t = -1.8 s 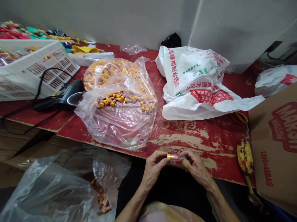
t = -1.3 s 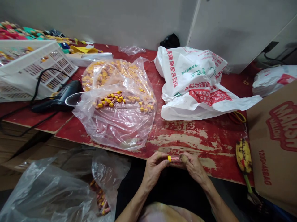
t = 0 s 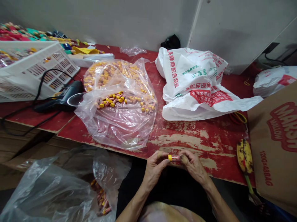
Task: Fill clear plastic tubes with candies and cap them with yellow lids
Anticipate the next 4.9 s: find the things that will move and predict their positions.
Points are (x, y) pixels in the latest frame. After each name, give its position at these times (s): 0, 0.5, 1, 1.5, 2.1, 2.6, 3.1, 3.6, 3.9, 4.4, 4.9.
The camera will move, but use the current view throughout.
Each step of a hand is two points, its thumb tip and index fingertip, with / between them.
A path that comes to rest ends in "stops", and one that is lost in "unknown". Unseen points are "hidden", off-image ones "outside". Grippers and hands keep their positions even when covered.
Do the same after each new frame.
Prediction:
small candy tube with yellow cap: (174, 158) (174, 158) (175, 159) (176, 157) (184, 153) (190, 150) (182, 160) (184, 174) (182, 172) (180, 169) (179, 167)
left hand: (169, 160)/(169, 157) (169, 160)/(168, 157) (170, 160)/(169, 157) (169, 158)/(170, 156) (167, 154)/(168, 153) (170, 155)/(172, 153) (176, 163)/(175, 154) (180, 176)/(180, 171) (173, 173)/(174, 170) (179, 163)/(181, 162) (173, 168)/(178, 167)
right hand: (180, 156)/(179, 159) (179, 158)/(178, 159) (181, 154)/(183, 163) (182, 152)/(181, 157) (190, 154)/(191, 155) (195, 145)/(192, 149) (185, 165)/(184, 160) (184, 173)/(180, 171) (195, 156)/(196, 159) (194, 153)/(194, 157) (178, 174)/(179, 164)

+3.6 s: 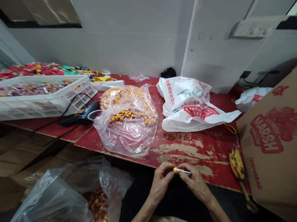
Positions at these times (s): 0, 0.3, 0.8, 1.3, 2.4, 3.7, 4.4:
small candy tube with yellow cap: (180, 171) (179, 170) (178, 170) (177, 169) hidden (179, 156) (181, 153)
left hand: (176, 172)/(176, 168) (171, 172)/(172, 170) (177, 165)/(178, 164) (172, 168)/(176, 169) (182, 155)/(181, 160) (174, 157)/(174, 152) (168, 152)/(170, 152)
right hand: (180, 169)/(177, 171) (192, 161)/(193, 165) (191, 159)/(192, 164) (177, 175)/(178, 169) (185, 155)/(184, 157) (180, 156)/(178, 155) (183, 151)/(182, 152)

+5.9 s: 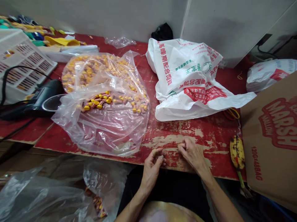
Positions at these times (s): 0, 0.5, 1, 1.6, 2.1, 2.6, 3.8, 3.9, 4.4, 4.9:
small candy tube with yellow cap: hidden (171, 156) (170, 158) (169, 161) (179, 153) (174, 155) hidden hidden (170, 160) hidden
left hand: (164, 155)/(163, 150) (169, 160)/(167, 154) (168, 163)/(165, 154) (169, 166)/(166, 157) (164, 158)/(163, 153) (164, 158)/(164, 152) (166, 159)/(165, 154) (166, 160)/(165, 155) (164, 163)/(163, 159) (163, 162)/(162, 159)
right hand: (182, 145)/(183, 147) (174, 154)/(173, 154) (174, 159)/(172, 157) (173, 159)/(169, 159) (179, 152)/(181, 153) (176, 151)/(177, 156) (179, 154)/(180, 155) (179, 155)/(180, 158) (173, 156)/(174, 158) (176, 152)/(177, 154)

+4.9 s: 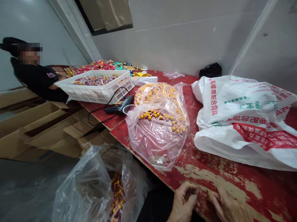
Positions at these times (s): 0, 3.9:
left hand: (201, 196)/(198, 192) (131, 163)/(133, 159)

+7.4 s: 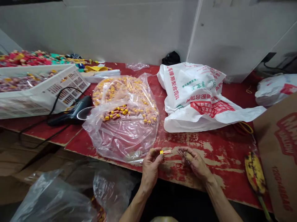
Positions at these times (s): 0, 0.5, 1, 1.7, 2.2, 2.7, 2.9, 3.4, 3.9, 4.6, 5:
small candy tube with yellow cap: (165, 152) (174, 162) (172, 164) (170, 164) (171, 165) (174, 171) (171, 166) (169, 166) (168, 167) stops
clear plastic tube sleeve: (182, 155) (179, 165) (179, 166) (178, 164) (178, 166) (178, 171) (178, 165) (176, 166) (175, 167) stops
left hand: (163, 154)/(161, 150) (171, 162)/(172, 157) (169, 166)/(168, 161) (168, 166)/(167, 163) (168, 168)/(167, 164) (171, 172)/(170, 170) (169, 170)/(168, 167) (166, 168)/(166, 165) (165, 169)/(164, 165) stops
right hand: (183, 152)/(179, 150) (175, 163)/(171, 159) (175, 167)/(174, 163) (178, 165)/(176, 159) (180, 165)/(180, 167) (179, 164)/(182, 174) (178, 167)/(177, 166) (180, 166)/(179, 164) (180, 165)/(179, 169) (179, 167)/(178, 170) (178, 167)/(177, 167)

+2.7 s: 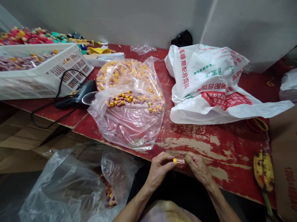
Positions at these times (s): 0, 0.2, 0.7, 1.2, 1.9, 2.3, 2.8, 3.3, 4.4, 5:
small candy tube with yellow cap: (179, 161) (176, 156) (174, 156) (172, 157) (173, 158) (173, 158) (173, 159) (174, 160) (193, 157) (181, 162)
clear plastic tube sleeve: (182, 162) (182, 156) (180, 157) (180, 158) (180, 160) (179, 159) (180, 160) (179, 161) (200, 157) (187, 164)
left hand: (176, 163)/(174, 160) (173, 160)/(173, 157) (170, 158)/(170, 155) (169, 159)/(168, 155) (170, 160)/(169, 157) (169, 160)/(169, 157) (170, 162)/(170, 159) (170, 161)/(170, 159) (166, 157)/(167, 157) (176, 165)/(175, 160)
right hand: (184, 155)/(186, 164) (183, 158)/(181, 156) (185, 157)/(183, 155) (185, 156)/(183, 159) (183, 158)/(181, 160) (183, 158)/(181, 157) (181, 160)/(180, 158) (182, 159)/(182, 162) (195, 153)/(195, 156) (181, 166)/(180, 161)

